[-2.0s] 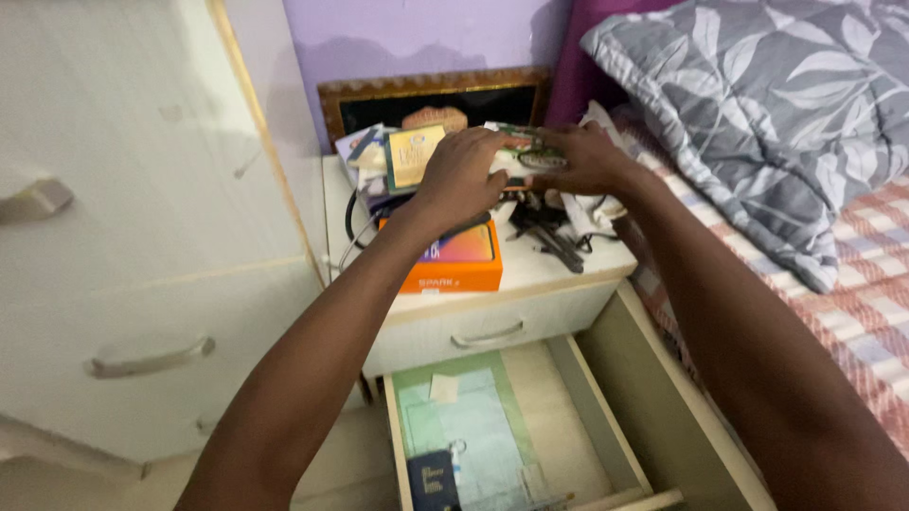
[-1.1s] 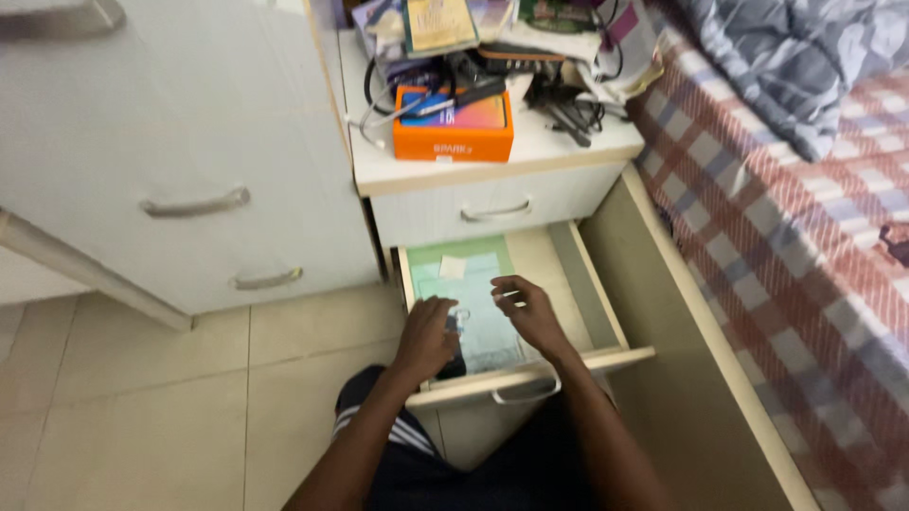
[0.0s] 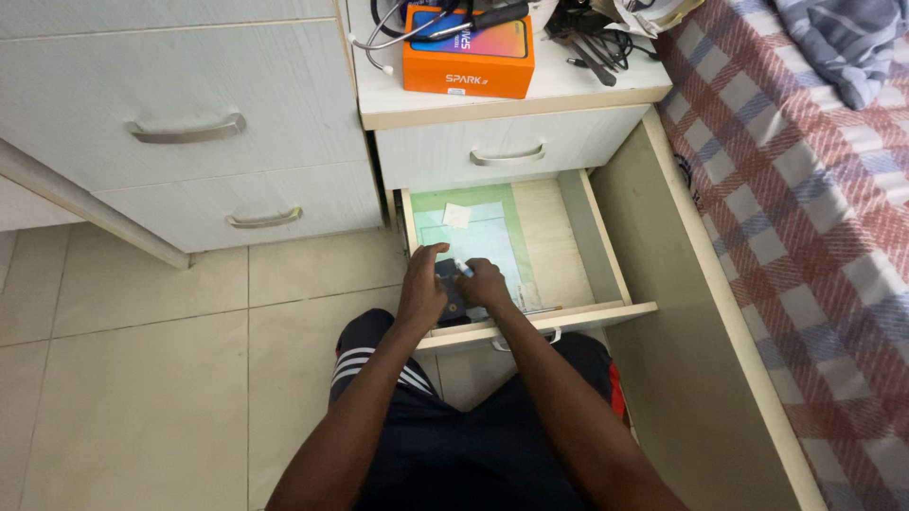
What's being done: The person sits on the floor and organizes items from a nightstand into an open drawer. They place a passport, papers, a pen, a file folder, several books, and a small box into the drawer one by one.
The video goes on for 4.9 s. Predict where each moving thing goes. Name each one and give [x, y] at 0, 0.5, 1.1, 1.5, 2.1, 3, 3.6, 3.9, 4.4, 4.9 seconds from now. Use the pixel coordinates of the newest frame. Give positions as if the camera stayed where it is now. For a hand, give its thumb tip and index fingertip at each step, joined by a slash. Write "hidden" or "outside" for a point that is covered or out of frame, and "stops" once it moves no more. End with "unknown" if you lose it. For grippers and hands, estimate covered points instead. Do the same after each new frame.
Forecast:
small dark blue book: [450, 288] [466, 255] [460, 244] [452, 232] [485, 210] [551, 72] [560, 66] stops
small white and blue tube: [464, 270] [496, 251] [503, 242] [490, 246] [526, 244] [585, 98] [645, 108] [675, 37] [650, 38] [639, 60]
left hand: [436, 281]/[446, 247] [458, 269]/[441, 235] [452, 244]/[450, 228] [442, 233]/[440, 217] [478, 214]/[472, 193] [461, 243]/[462, 229] [471, 250]/[473, 237] [455, 231]/[453, 218] [473, 229]/[465, 214] [467, 237]/[455, 201]
right hand: [455, 278]/[464, 279] [483, 251]/[482, 252] [491, 240]/[484, 244] [485, 251]/[477, 250] [504, 232]/[496, 244] [563, 81]/[566, 117] [630, 125]/[629, 115] [658, 48]/[667, 49] [631, 64]/[646, 59] [642, 72]/[654, 53]

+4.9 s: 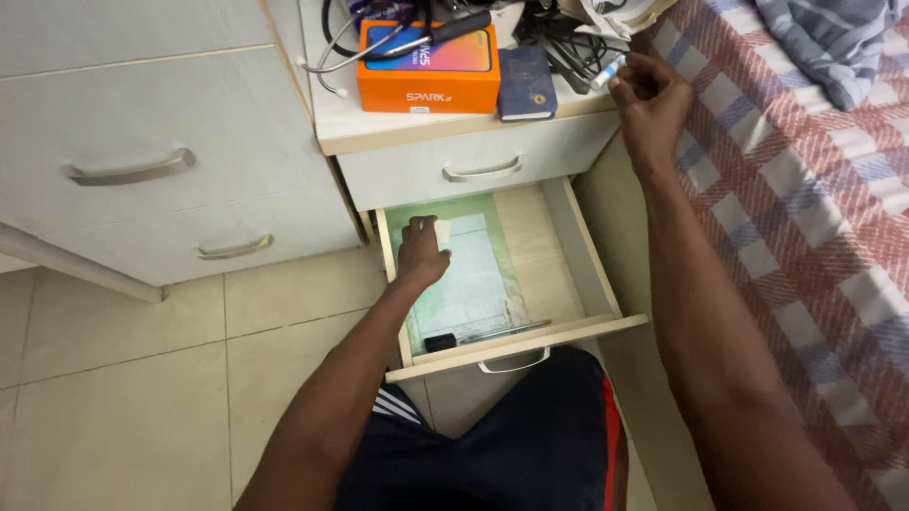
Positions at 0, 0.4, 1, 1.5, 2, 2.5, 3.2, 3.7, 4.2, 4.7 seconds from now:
small white square paper: [442, 231] [448, 244] [457, 263] [505, 223] [481, 59] [465, 61] stops
small black box: [440, 342] [440, 342] [440, 342] [440, 342] [440, 342] [440, 342] [440, 342] [455, 335] [463, 297] [521, 213]
left hand: [447, 256]/[432, 219] [438, 264]/[445, 230] [452, 258]/[448, 250] [421, 278]/[427, 274] [429, 318]/[412, 276] [425, 314]/[413, 277] [435, 339]/[436, 332] [449, 338]/[448, 325] [457, 300]/[460, 289] [458, 279]/[454, 267]
right hand: [614, 82]/[625, 62] [612, 93]/[631, 74] [593, 197]/[590, 180] [529, 218]/[527, 212] [496, 72]/[493, 49] [484, 81]/[480, 52] [499, 297]/[493, 283] [497, 293]/[493, 280] [473, 310]/[464, 280] [513, 230]/[519, 193]

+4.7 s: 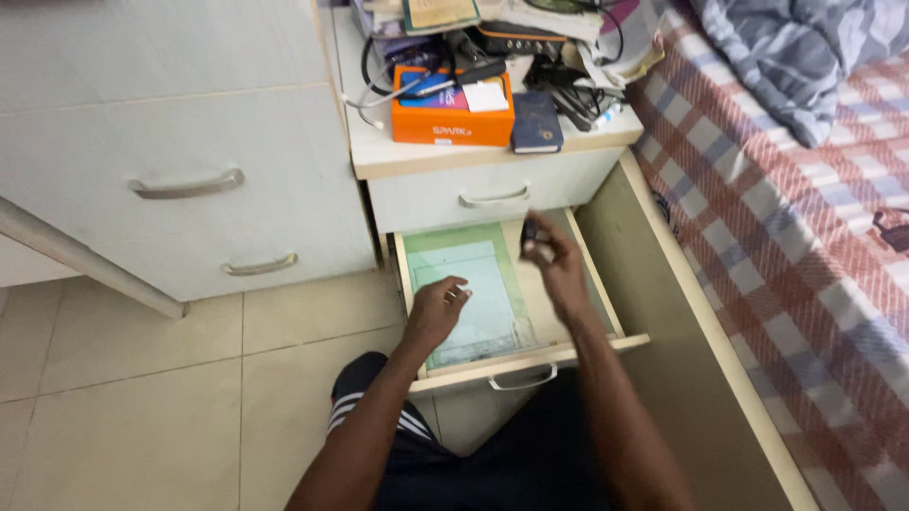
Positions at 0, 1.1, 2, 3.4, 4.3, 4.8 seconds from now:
small black box: [530, 233] [489, 88] stops
silver pen: [490, 358] [490, 358] [490, 358] [490, 358] [490, 358] [485, 305]
left hand: [470, 293]/[466, 283] [462, 313]/[464, 293] [473, 341]/[469, 301] [471, 333]/[465, 310] [468, 331]/[471, 315] [477, 318]/[474, 301]
right hand: [523, 247]/[529, 213] [505, 107]/[506, 96] [500, 295]/[517, 275] [519, 325]/[528, 296] [512, 331]/[506, 315] [496, 318]/[494, 317]

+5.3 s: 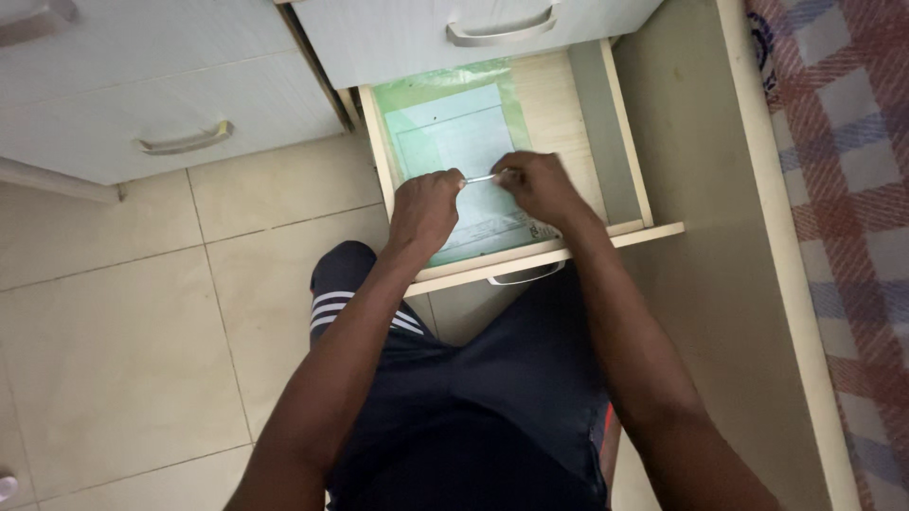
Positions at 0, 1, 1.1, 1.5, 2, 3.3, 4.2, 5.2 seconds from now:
silver pen: [481, 179] [340, 4] outside outside outside outside stops
green translucent file folder: [460, 156] [460, 156] [460, 156] [460, 156] [460, 156] [474, 169] [579, 170] outside
left hand: [451, 187]/[457, 188] [353, 121]/[355, 101] [319, 111]/[322, 88] [292, 65]/[285, 54] outside [447, 232]/[443, 224] [413, 226]/[409, 216] [418, 217]/[413, 205]
right hand: [495, 180]/[492, 174] [572, 177]/[564, 163] [570, 177]/[561, 162] [567, 172]/[560, 160] [560, 176]/[556, 167] [532, 181]/[541, 172] [589, 186]/[619, 104] outside

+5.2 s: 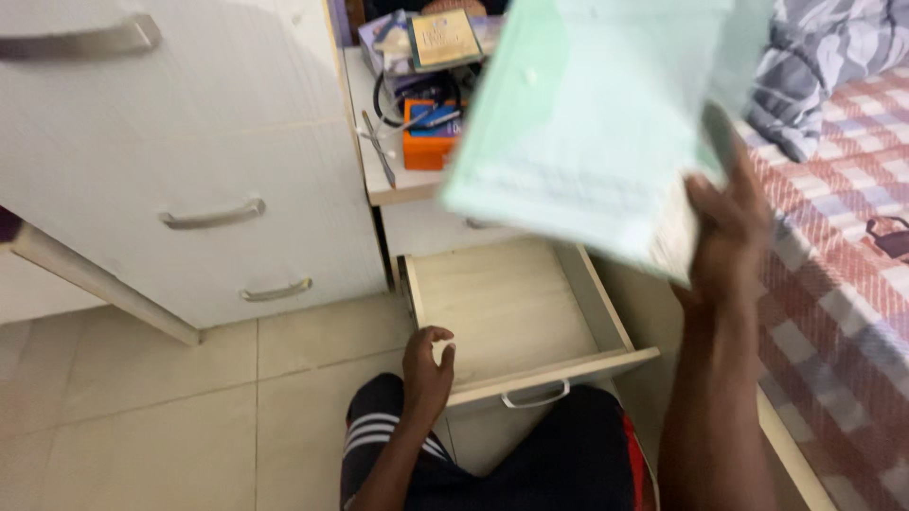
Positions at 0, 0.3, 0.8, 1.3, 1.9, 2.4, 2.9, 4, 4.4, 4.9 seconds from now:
green translucent file folder: [611, 121] [513, 44] [499, 87] [499, 87] [499, 87] [499, 87] [499, 87] [499, 87] [499, 87] [490, 91]
left hand: [450, 345]/[447, 336] [453, 345]/[447, 334] [445, 240]/[434, 204] [435, 215]/[404, 149] [424, 247]/[397, 194] [436, 277]/[414, 229] [450, 300]/[430, 259] [443, 320]/[445, 307] [429, 343]/[432, 329] [419, 356]/[423, 338]
right hand: [685, 188]/[714, 117] [581, 78]/[582, 50] [595, 115]/[604, 90] [601, 204]/[626, 153] [591, 234]/[599, 207] [583, 267]/[594, 243] [585, 295]/[593, 271] [571, 169]/[572, 161] [576, 145]/[580, 159] [538, 137]/[547, 131]

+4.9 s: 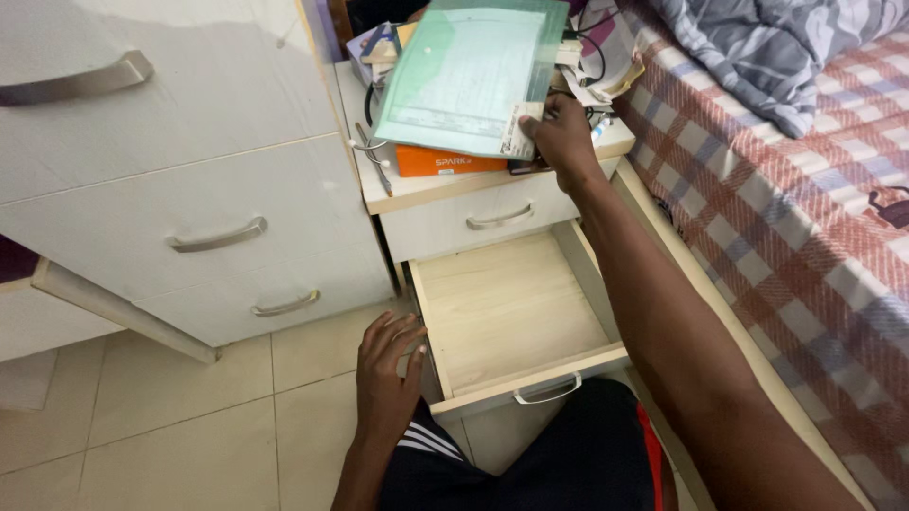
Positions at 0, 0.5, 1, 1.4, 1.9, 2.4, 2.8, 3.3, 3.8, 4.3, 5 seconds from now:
green translucent file folder: [470, 77] [543, 148] [546, 333] [524, 328] [496, 306] stops
yellow booklet with green border: [406, 34] [406, 34] [406, 34] hidden hidden hidden hidden hidden hidden [451, 39] [458, 76]
left hand: [420, 349]/[423, 332] [434, 343]/[422, 314] [471, 363]/[449, 320] [461, 350]/[453, 316] [462, 335]/[446, 315] [490, 364]/[485, 335] [490, 367]/[472, 360] [489, 365]/[472, 357] [511, 283]/[512, 262] [440, 106]/[438, 96] [423, 154]/[416, 106]
right hand: [523, 119]/[532, 113] [610, 217]/[631, 175] [618, 368]/[625, 330] [585, 335]/[585, 300] [556, 325]/[550, 287] [534, 338]/[536, 311] [522, 335]/[537, 320] [521, 349]/[519, 335] [523, 328]/[526, 315] [528, 298]/[526, 289] [550, 261]/[545, 249]

